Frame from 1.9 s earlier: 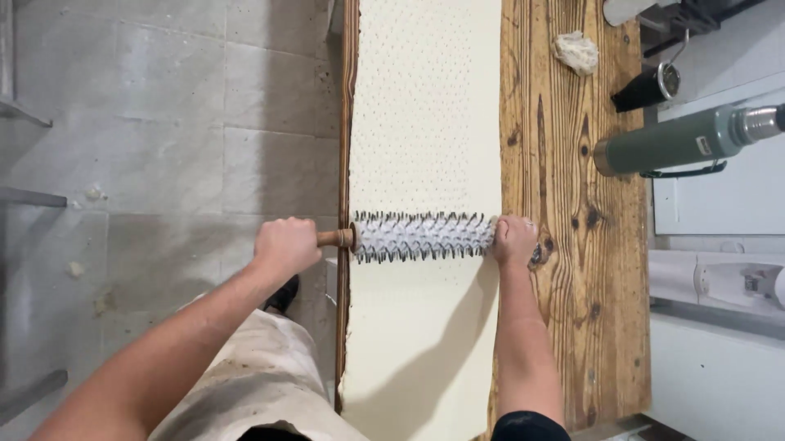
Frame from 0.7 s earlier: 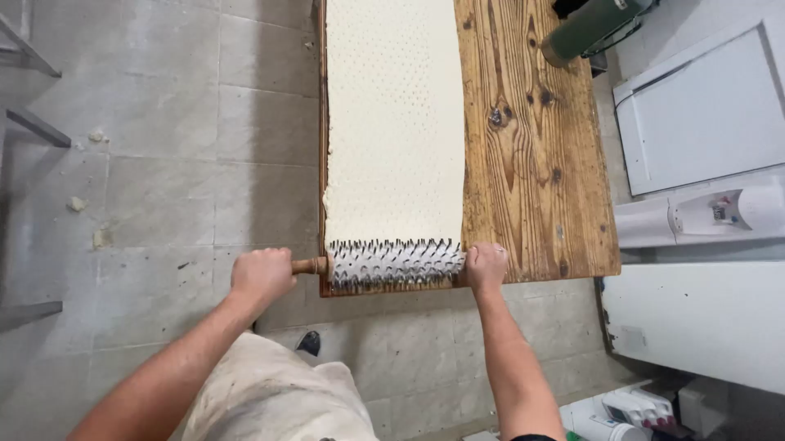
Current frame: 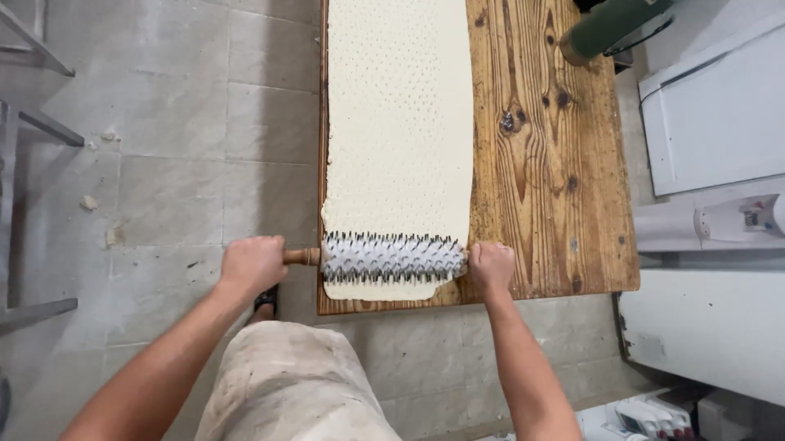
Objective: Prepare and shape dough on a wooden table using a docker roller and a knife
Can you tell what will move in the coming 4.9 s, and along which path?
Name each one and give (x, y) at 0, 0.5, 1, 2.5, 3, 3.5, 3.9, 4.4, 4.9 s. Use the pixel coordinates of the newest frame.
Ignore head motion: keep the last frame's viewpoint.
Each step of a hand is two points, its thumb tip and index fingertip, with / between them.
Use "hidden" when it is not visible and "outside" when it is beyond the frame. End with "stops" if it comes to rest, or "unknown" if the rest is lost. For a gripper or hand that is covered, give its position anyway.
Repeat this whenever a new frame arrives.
spiked docker roller with wooden handles: (392, 258) (398, 190) (409, 109) (396, 297) (410, 397) (487, 347) (534, 215) (516, 199) (516, 199)
long sheet of pale dough: (399, 116) (399, 116) (399, 116) (399, 116) (399, 116) (399, 116) (399, 116) (399, 116) (385, 88)
left hand: (282, 259)/(272, 258) (289, 166)/(279, 167) (306, 77)/(295, 76) (291, 306)/(277, 303) (365, 310)/(372, 303) (340, 304)/(340, 276) (336, 256)/(319, 233) (338, 256)/(323, 239) (361, 264)/(346, 239)
right hand: (479, 248)/(481, 258) (476, 181)/(477, 192) (487, 105)/(487, 112) (481, 275)/(479, 287) (457, 414)/(446, 438) (495, 411)/(470, 426) (526, 286)/(530, 286) (486, 272)/(492, 261) (450, 244)/(470, 233)

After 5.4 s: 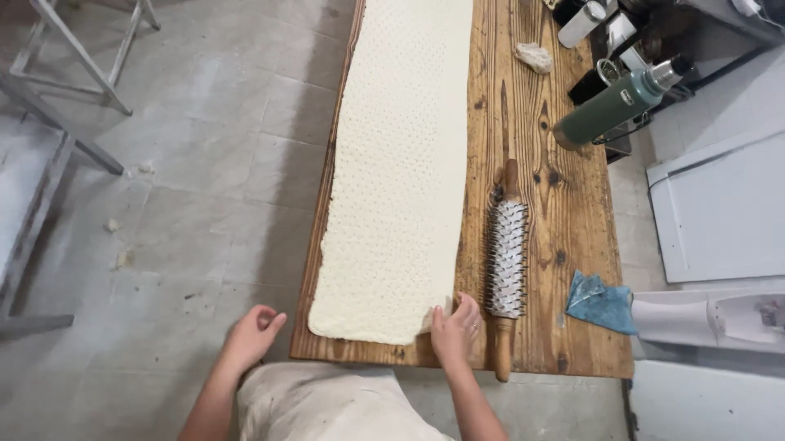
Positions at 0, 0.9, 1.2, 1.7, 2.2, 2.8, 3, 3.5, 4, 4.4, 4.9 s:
spiked docker roller with wooden handles: (508, 258) (508, 258) (508, 258) (508, 258) (508, 258) (508, 258) (508, 258) (508, 258) (508, 258) (498, 251) (427, 247)
long sheet of pale dough: (402, 147) (394, 125) stops
left hand: (283, 316)/(275, 319) (217, 251)/(221, 251) (221, 200)/(227, 200) (311, 185)/(344, 177) (324, 206)/(356, 211) (313, 225)/(347, 237) (313, 224)/(347, 237) (305, 242)/(332, 255) (279, 102)/(284, 127) (330, 108)/(333, 122) (457, 150)/(470, 148)
right hand: (439, 309)/(460, 295) (297, 250)/(324, 233) (317, 203)/(345, 194) (326, 181)/(337, 178) (340, 203)/(347, 203) (320, 242)/(340, 233) (310, 250)/(340, 267) (331, 280)/(355, 298) (461, 338)/(505, 336) (470, 314)/(471, 328) (404, 320)/(401, 337)

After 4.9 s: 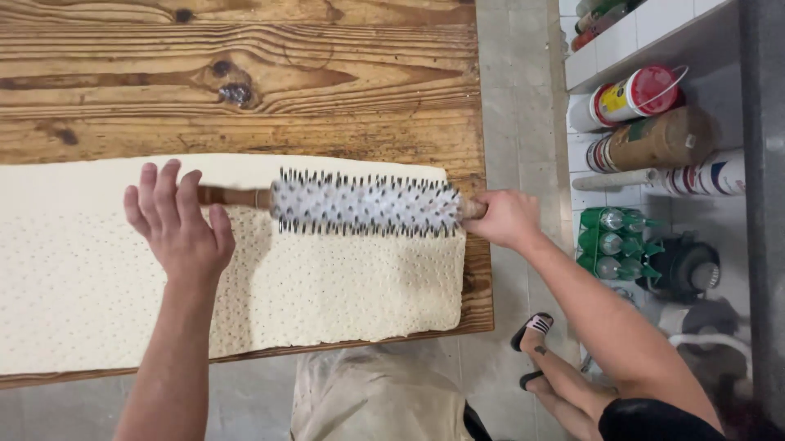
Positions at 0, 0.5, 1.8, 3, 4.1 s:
spiked docker roller with wooden handles: (365, 205) (362, 143) (267, 239) (133, 166) outside
left hand: (213, 203)/(197, 174) (257, 119)/(238, 130) (198, 321)/(203, 346) (192, 291)/(195, 276) outside
right hand: (458, 221)/(473, 218) (461, 141)/(474, 156) (376, 124)/(401, 137) (211, 21)/(240, 25) outside

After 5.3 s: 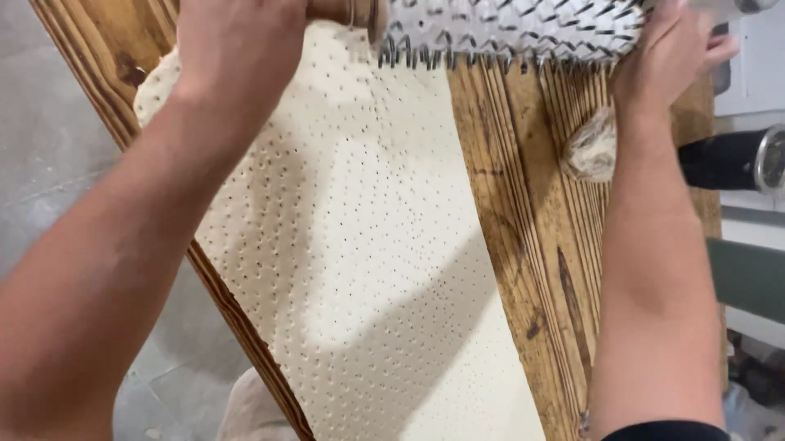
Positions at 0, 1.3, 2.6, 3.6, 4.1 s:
spiked docker roller with wooden handles: (509, 25) (540, 438) outside (477, 402) (480, 312)
right hand: (674, 8)/(651, 44) (621, 388)/(615, 386) outside outside (525, 411)/(502, 418)

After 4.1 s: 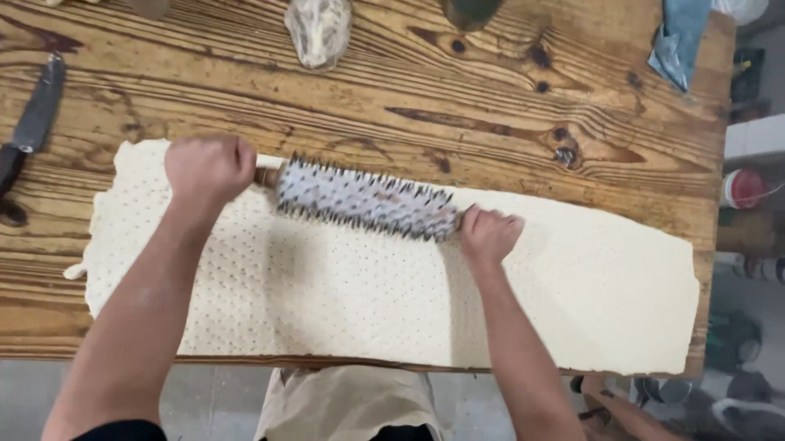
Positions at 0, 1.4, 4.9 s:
spiked docker roller with wooden handles: (367, 198) (215, 169) (679, 146)
left hand: (248, 148)/(234, 159) (45, 126)/(51, 148) unknown
right hand: (477, 203)/(479, 221) (324, 151)/(337, 185) (739, 191)/(715, 197)

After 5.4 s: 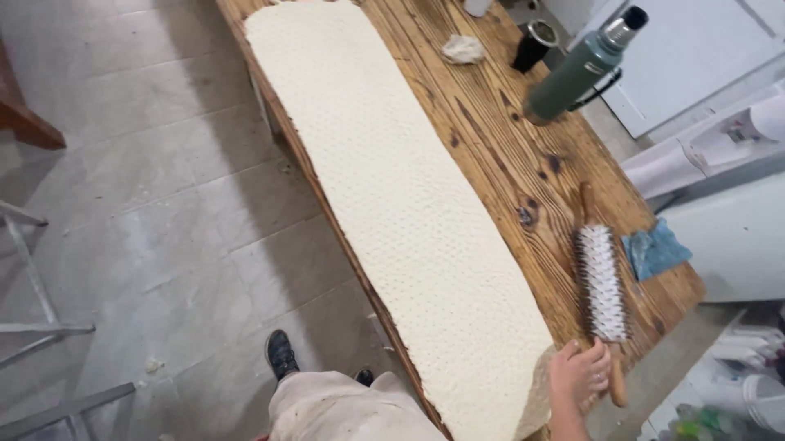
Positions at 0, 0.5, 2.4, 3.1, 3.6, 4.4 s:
kitchen knife with dark handle: outside outside outside (320, 0) (315, 90) (281, 44)
right hand: (575, 343)/(598, 341) (411, 267)/(440, 260) outside (218, 172)/(224, 185) (295, 23)/(300, 27) outside

